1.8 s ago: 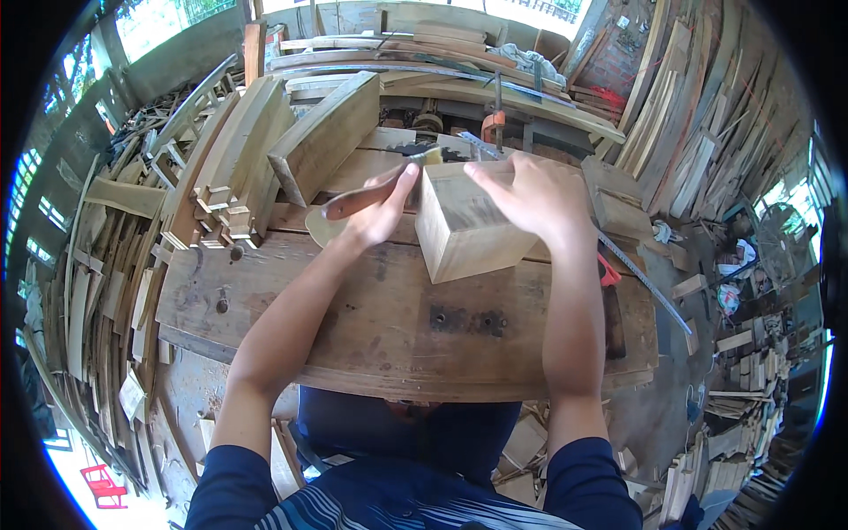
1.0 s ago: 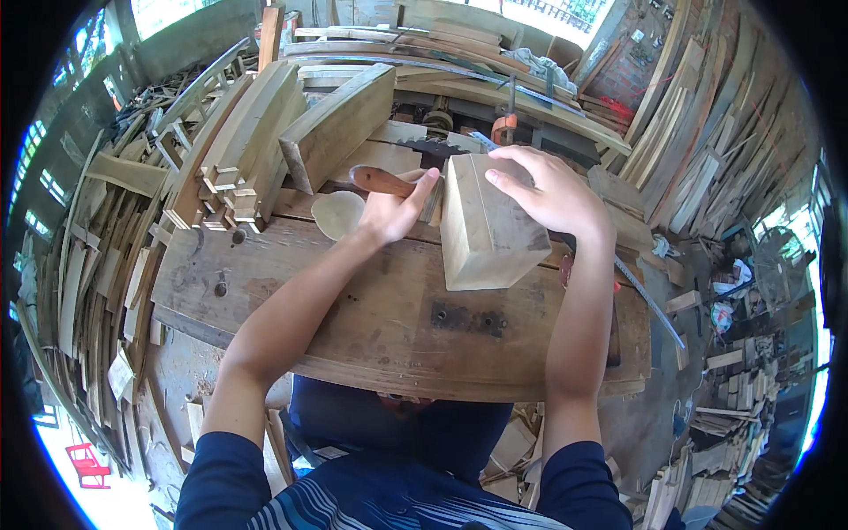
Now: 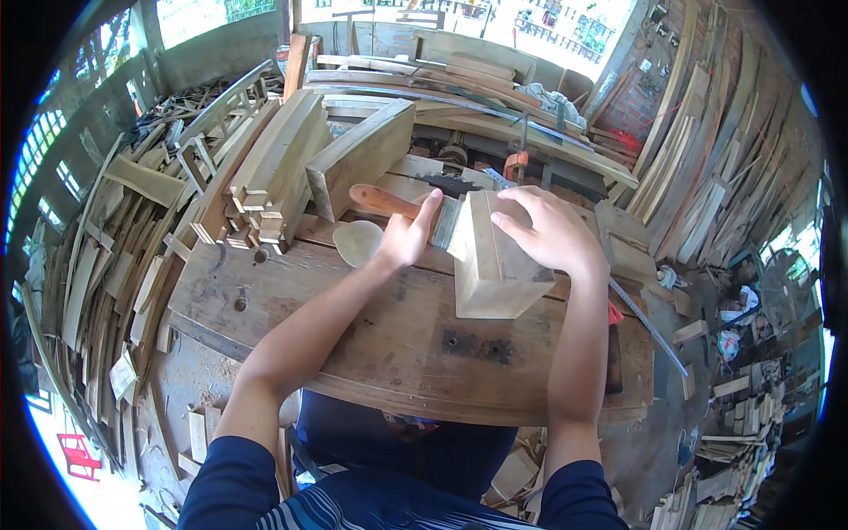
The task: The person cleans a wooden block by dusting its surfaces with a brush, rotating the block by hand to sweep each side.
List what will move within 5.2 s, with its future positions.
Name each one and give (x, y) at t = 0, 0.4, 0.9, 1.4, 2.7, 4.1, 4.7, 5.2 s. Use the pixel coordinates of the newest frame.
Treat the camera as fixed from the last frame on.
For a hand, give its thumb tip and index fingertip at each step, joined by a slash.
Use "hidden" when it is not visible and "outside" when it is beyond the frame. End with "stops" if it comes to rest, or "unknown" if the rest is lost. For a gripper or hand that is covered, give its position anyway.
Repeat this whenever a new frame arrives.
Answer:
wooden block: (498, 257) (503, 264) (503, 264) (490, 268) (502, 244) (498, 251) (480, 235) (491, 245)
paintbrush with wooden handle: (411, 212) (425, 220) (503, 166) (511, 189) (545, 172) (539, 191) (529, 226) (533, 196)
left hand: (435, 193)/(441, 217) (457, 214)/(450, 221) (468, 235)/(459, 195) (472, 292)/(479, 205) (460, 262)/(443, 171) (435, 199)/(419, 167) (471, 272)/(463, 192) (475, 271)/(470, 196)
right hand: (497, 216)/(507, 198) (470, 252)/(458, 200) (497, 191)/(505, 180) (500, 221)/(504, 212) (532, 189)/(538, 184) (527, 209)/(519, 198) (519, 256)/(515, 243) (517, 223)/(516, 214)

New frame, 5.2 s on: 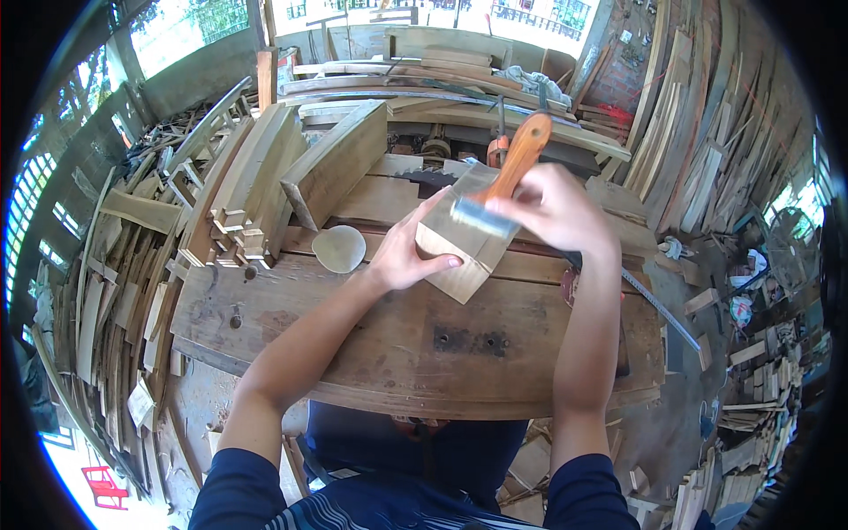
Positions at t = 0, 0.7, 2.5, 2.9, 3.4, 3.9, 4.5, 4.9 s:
paintbrush with wooden handle: (506, 180) (509, 155) (481, 160) (501, 160) (488, 159) (471, 165) (498, 177) (503, 159)
left hand: (459, 264)/(445, 188) (457, 263)/(446, 189) (427, 209)/(431, 190) (397, 192)/(437, 189) (413, 201)/(437, 198) (341, 184)/(386, 226) (399, 200)/(414, 189) (343, 177)/(388, 211)
right hand: (492, 210)/(492, 201) (509, 173)/(517, 170) (485, 172)/(481, 162) (490, 170)/(491, 160) (484, 175)/(485, 159) (460, 185)/(460, 177) (494, 190)/(495, 180) (498, 174)/(499, 163)

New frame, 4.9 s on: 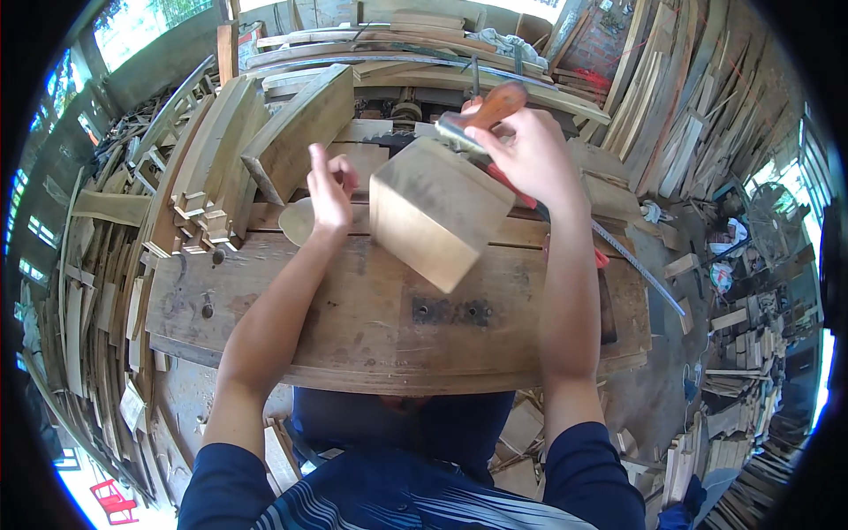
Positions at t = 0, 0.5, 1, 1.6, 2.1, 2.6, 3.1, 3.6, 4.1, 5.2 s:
wooden block: (440, 212) (436, 222) (436, 221) (432, 222) (422, 227) (422, 214) (411, 220) (417, 223) (427, 234) (447, 231)
paintbrush with wooden handle: (480, 119) (452, 136) (439, 162) (446, 138) (430, 134) (448, 118) (457, 118) (437, 128) (401, 163) (382, 146)
left hand: (309, 147)/(358, 180) (370, 167)/(397, 155) (344, 150)/(381, 160) (354, 151)/(407, 153) (319, 142)/(365, 174) (341, 145)/(400, 159) (343, 141)/(402, 146) (339, 143)/(385, 158) (340, 145)/(362, 189) (388, 168)/(358, 157)
right hand: (474, 136)/(475, 124) (444, 155)/(445, 149) (432, 196)/(435, 184) (436, 159)/(442, 152) (419, 159)/(426, 150) (438, 141)/(449, 138) (452, 135)/(466, 133) (433, 150)/(440, 137) (400, 205)/(404, 194) (428, 258)/(420, 141)

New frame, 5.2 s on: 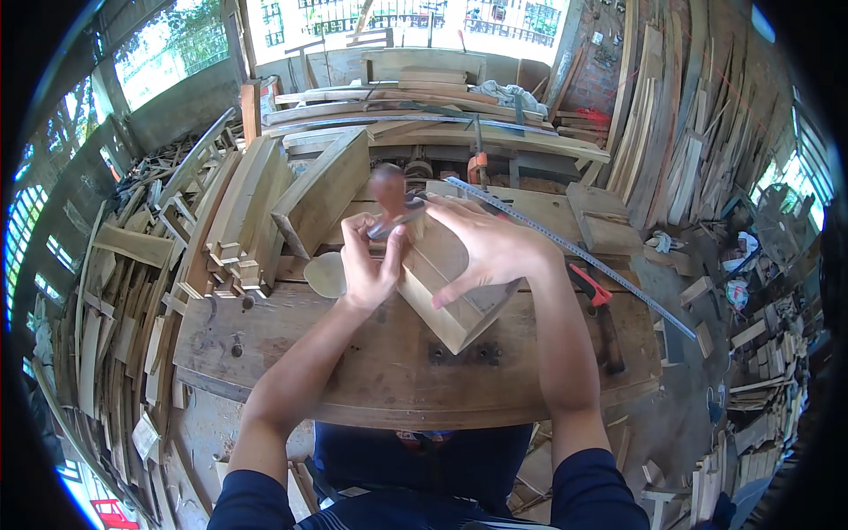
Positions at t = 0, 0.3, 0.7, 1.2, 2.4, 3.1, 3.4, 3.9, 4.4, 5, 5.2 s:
wooden block: (453, 281) (453, 286) (459, 282) (472, 265) (473, 262) (463, 259) (476, 264) stops
paintbrush with wooden handle: (394, 208) (342, 237) (380, 263) (392, 254) (373, 239) (371, 247) (392, 268) (384, 255) (384, 250) (387, 248) (397, 252)
left hand: (400, 228)/(373, 218) (378, 226)/(364, 210) (405, 243)/(398, 218) (405, 238)/(424, 248) (400, 222)/(401, 228) (398, 231)/(393, 238) (409, 240)/(417, 230) (409, 230)/(426, 220) (418, 232)/(424, 221) (417, 233)/(410, 234) (426, 243)/(416, 254)
right hand: (438, 306)/(426, 202) (418, 302)/(408, 208) (414, 268)/(425, 187) (436, 230)/(457, 174) (444, 206)/(446, 204) (435, 204)/(442, 203) (454, 212)/(461, 207) stops

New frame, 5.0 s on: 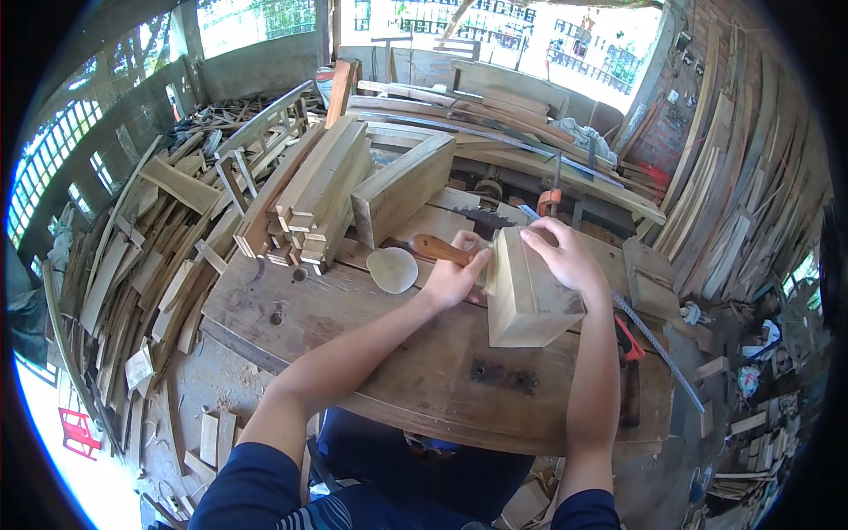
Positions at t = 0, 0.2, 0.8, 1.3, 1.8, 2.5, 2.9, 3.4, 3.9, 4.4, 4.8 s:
left hand: (489, 251)/(480, 249) (495, 263)/(481, 270) (490, 266)/(476, 270) (483, 243)/(481, 274) (479, 233)/(494, 267) (485, 242)/(487, 264) (477, 236)/(498, 240) (488, 266)/(474, 268) (479, 239)/(478, 255) (482, 257)/(497, 273) (476, 243)/(473, 258)

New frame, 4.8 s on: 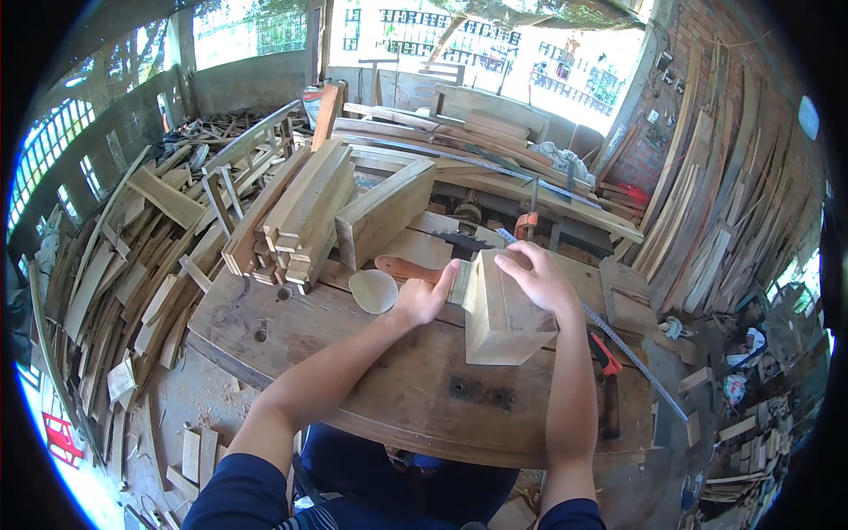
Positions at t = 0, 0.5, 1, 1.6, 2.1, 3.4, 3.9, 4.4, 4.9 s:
paintbrush with wooden handle: (429, 276) (445, 296) (434, 289) (436, 277) (459, 290) (437, 273) (437, 285) (432, 280) (452, 281)
left hand: (455, 266)/(453, 281) (454, 280)/(462, 302) (467, 277)/(471, 294) (462, 270)/(457, 286) (474, 276)/(480, 301) (466, 264)/(474, 281) (468, 281)/(466, 286) (468, 271)/(472, 299) (469, 264)/(487, 288)

